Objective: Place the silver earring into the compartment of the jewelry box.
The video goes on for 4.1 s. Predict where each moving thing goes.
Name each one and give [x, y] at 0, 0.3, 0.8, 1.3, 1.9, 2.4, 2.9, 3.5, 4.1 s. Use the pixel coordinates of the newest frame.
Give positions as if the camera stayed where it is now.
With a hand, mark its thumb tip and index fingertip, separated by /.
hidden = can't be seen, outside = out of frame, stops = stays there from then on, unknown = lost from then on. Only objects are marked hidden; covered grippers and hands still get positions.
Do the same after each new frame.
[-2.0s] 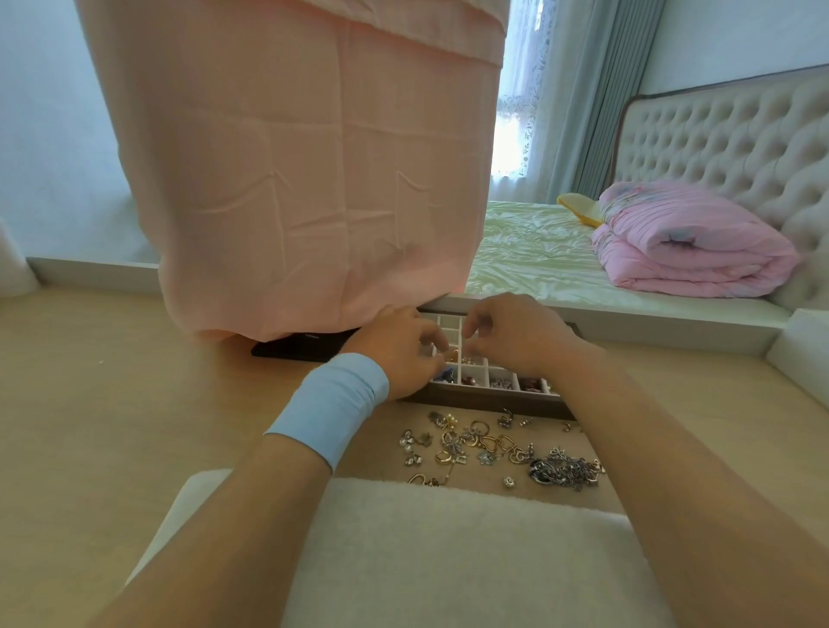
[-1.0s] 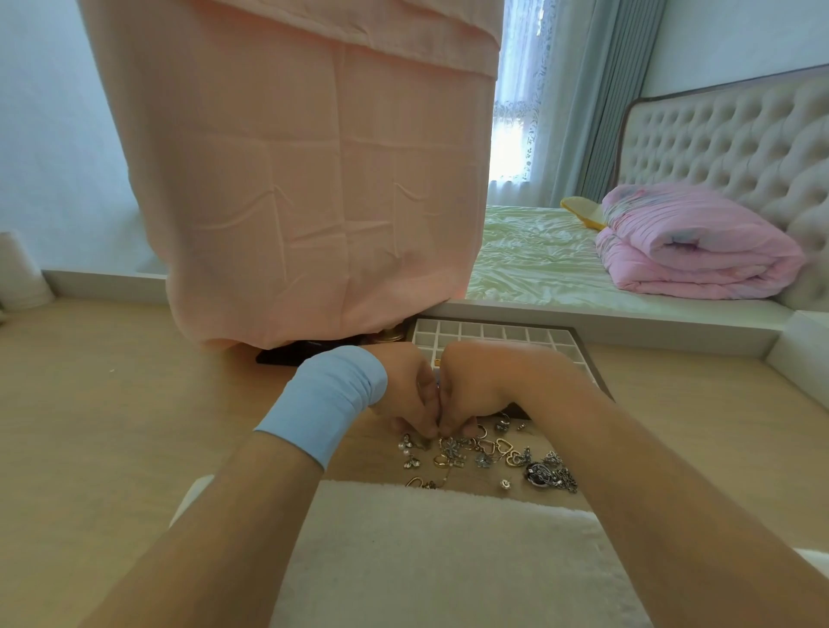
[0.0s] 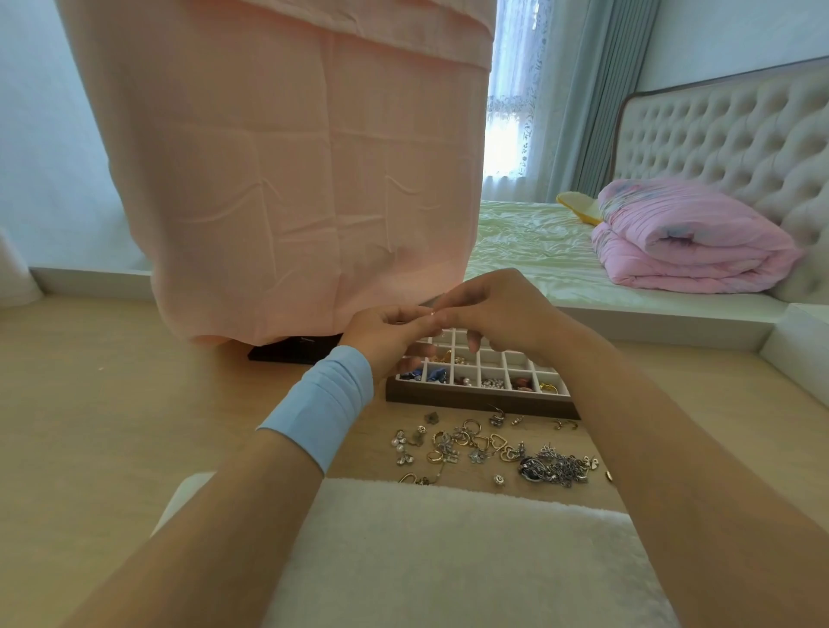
small gold earring: [433, 313] [438, 311] [464, 357] hidden hidden hidden hidden hidden hidden
silver cluster earring: [496, 418] [496, 418] [496, 418] [496, 418] [494, 422] [485, 387] [481, 342] [479, 332] [488, 358]
left hand: [440, 321]/[437, 315] [434, 310]/[438, 313] [449, 362]/[452, 346] [453, 369]/[457, 349] [458, 394]/[470, 395] [483, 395]/[481, 380] [480, 340]/[477, 335] [482, 337]/[478, 329] [468, 370]/[467, 352]
right hand: [435, 316]/[434, 313] [444, 304]/[437, 302] [466, 346]/[464, 350] [464, 354]/[463, 357] [499, 424]/[488, 415] [480, 383]/[486, 384] [478, 334]/[476, 341] [480, 334]/[478, 329] [486, 349]/[483, 351]

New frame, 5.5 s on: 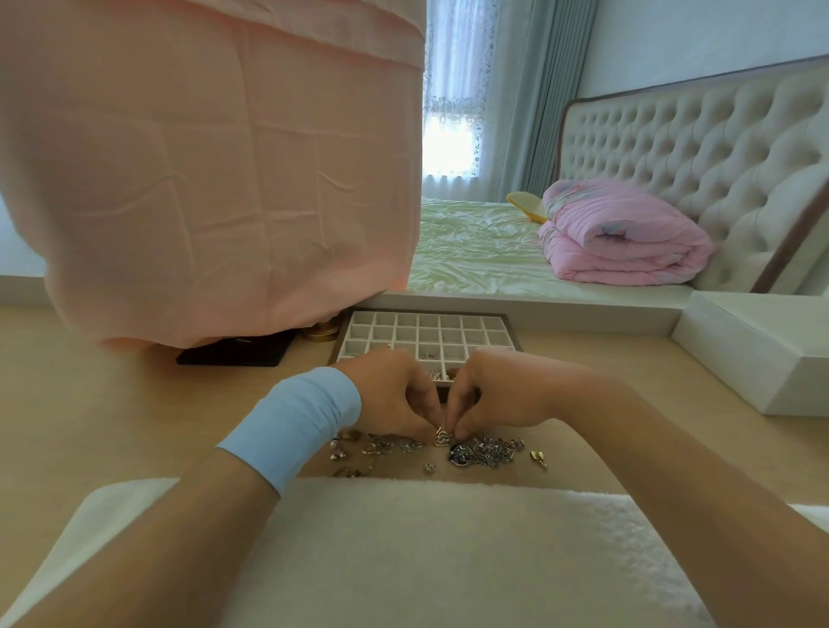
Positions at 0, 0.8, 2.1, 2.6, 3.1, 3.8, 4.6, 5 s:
silver openwork earring: [443, 435] [443, 366] [447, 335] [448, 351] hidden hidden hidden hidden
small ornate metal earring: [384, 447] [384, 447] [384, 447] [384, 447] [384, 447] [369, 430] [389, 321] [401, 317]
left hand: [442, 432]/[443, 424] [438, 364]/[436, 367] [404, 347]/[407, 337] [396, 369]/[402, 350] [391, 418]/[398, 410] [359, 419]/[362, 412] [383, 326]/[388, 320] [396, 314]/[400, 310]
right hand: [453, 436]/[443, 431] [446, 358]/[445, 372] [447, 325]/[448, 332] [452, 342]/[450, 349] [406, 363]/[406, 362] [359, 441]/[371, 425] [395, 318]/[387, 329] [405, 317]/[403, 325]

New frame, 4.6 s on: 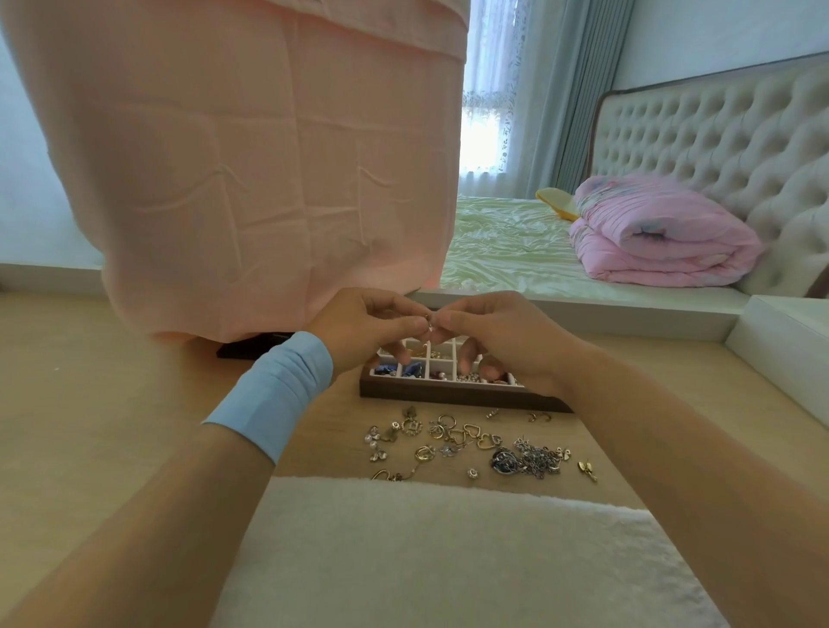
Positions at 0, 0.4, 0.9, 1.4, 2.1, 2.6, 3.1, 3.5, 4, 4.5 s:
small ornate metal earring: [431, 321] [444, 317] [501, 323] [511, 352] hidden hidden hidden hidden hidden hidden
small gold hoop: [438, 431] [438, 431] [438, 431] [438, 431] [447, 408] [445, 380] [456, 318] [478, 309] [523, 354] [519, 359]
left hand: [425, 326]/[430, 320] [438, 313]/[443, 310] [468, 343]/[471, 327] [470, 376]/[474, 350] [447, 424]/[444, 411] [445, 383]/[445, 381] [453, 307]/[454, 314] [464, 307]/[469, 302] [519, 358]/[522, 352] [494, 362]/[503, 357]
right hand: [437, 318]/[428, 328] [447, 317]/[444, 325] [500, 313]/[509, 326] [518, 344]/[513, 350] [453, 406]/[447, 400] [449, 370]/[451, 384] [460, 318]/[462, 330] [487, 303]/[494, 320] [526, 342]/[523, 347] [523, 349]/[518, 356]

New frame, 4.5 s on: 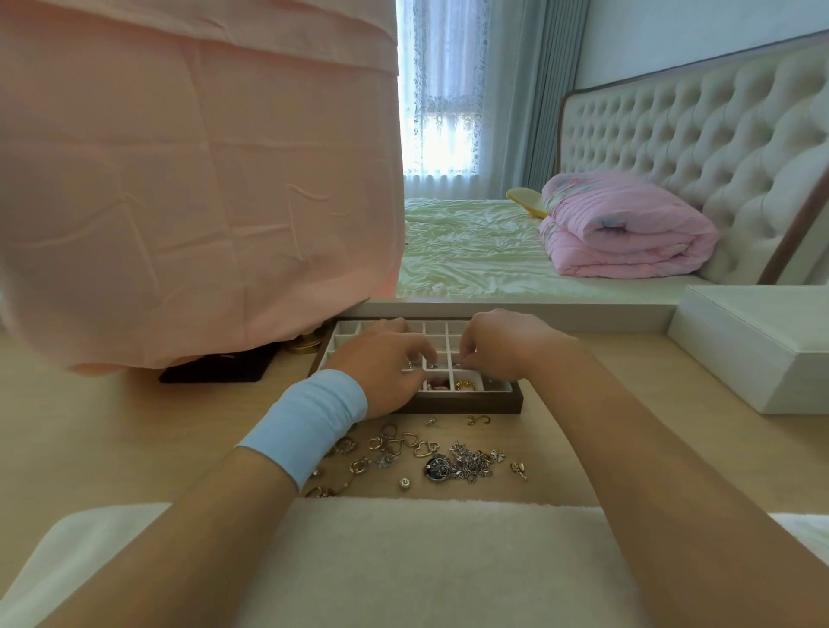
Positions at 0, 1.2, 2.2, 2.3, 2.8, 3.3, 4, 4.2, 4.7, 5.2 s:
silver flower earring: [386, 458] [380, 369] [409, 357] [409, 358] [409, 363] hidden hidden hidden hidden hidden
left hand: [430, 368]/[440, 362] [388, 383]/[382, 372] [406, 354]/[412, 353] [403, 350]/[410, 353] [405, 360]/[417, 361] [402, 358]/[414, 356] [422, 362]/[427, 353] [432, 403]/[442, 407] [413, 440]/[422, 432] [413, 436]/[423, 420]
right hand: [464, 353]/[461, 360] [380, 372]/[389, 373] [409, 346]/[405, 350] [409, 347]/[406, 353] [420, 338]/[424, 349] [424, 349]/[406, 360] [447, 383]/[436, 389] [447, 438]/[436, 431] [428, 442]/[431, 440] [423, 445]/[422, 440]

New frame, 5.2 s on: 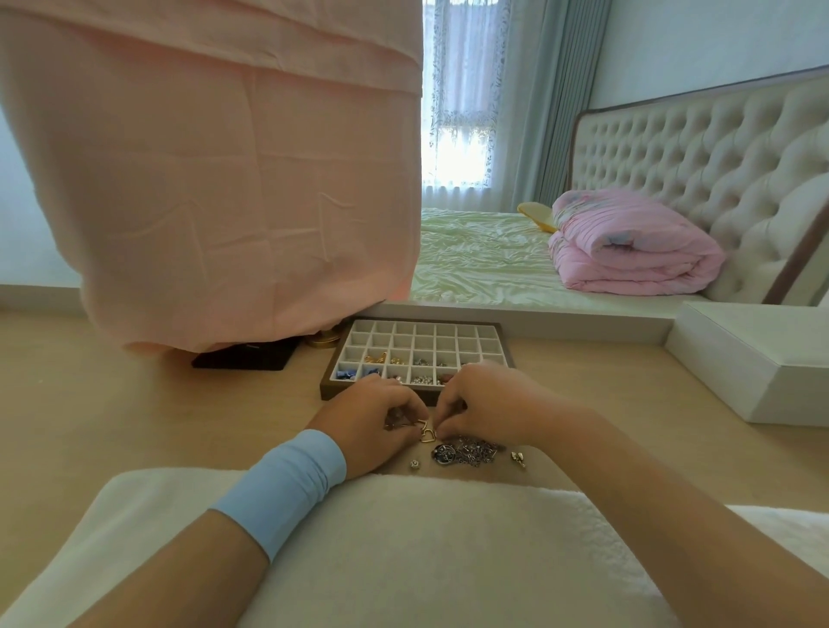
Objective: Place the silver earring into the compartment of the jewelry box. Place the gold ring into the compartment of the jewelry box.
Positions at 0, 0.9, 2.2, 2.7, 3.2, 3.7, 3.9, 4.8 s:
gold ring: [426, 425] [451, 320] [491, 354] hidden hidden hidden hidden hidden
tiny stud earring: [439, 414] [439, 414] [439, 414] [439, 414] [428, 382] [425, 353] [428, 330] [354, 338]
left hand: [423, 425]/[433, 411] [444, 327]/[454, 325] [491, 358]/[494, 346] [436, 375]/[436, 376] [424, 389]/[428, 380] [422, 354]/[422, 350] [417, 346]/[416, 341] [338, 347]/[344, 333]
right hand: [432, 433]/[432, 429] [451, 320]/[452, 323] [486, 356]/[486, 366] [445, 402]/[435, 396] [431, 377]/[432, 381] [426, 349]/[437, 367] [435, 338]/[428, 333] [357, 328]/[359, 334]

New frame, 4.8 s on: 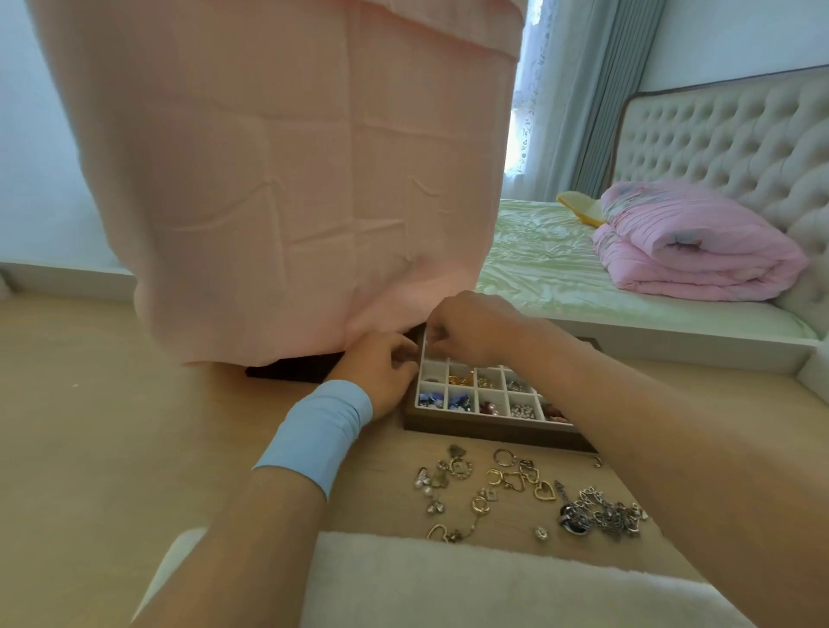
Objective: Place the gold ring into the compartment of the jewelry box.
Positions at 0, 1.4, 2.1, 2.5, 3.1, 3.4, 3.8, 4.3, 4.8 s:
silver pearl earring: [435, 506] [427, 487] [434, 432] [459, 344] [459, 328] [455, 353] hidden hidden hidden
left hand: [417, 363]/[420, 345] [402, 470]/[415, 458] [433, 439]/[431, 436] [458, 339]/[458, 335] [438, 333]/[446, 329] [430, 358]/[438, 346] [433, 361]/[440, 353] [422, 447]/[431, 440] [431, 474]/[440, 466]
right hand: [435, 340]/[438, 348] [434, 478]/[428, 485] [435, 428]/[431, 446] [468, 343]/[460, 349] [462, 323]/[462, 326] [457, 344]/[462, 351] [456, 342]/[450, 341] [444, 448]/[437, 448] [446, 446]/[437, 442]

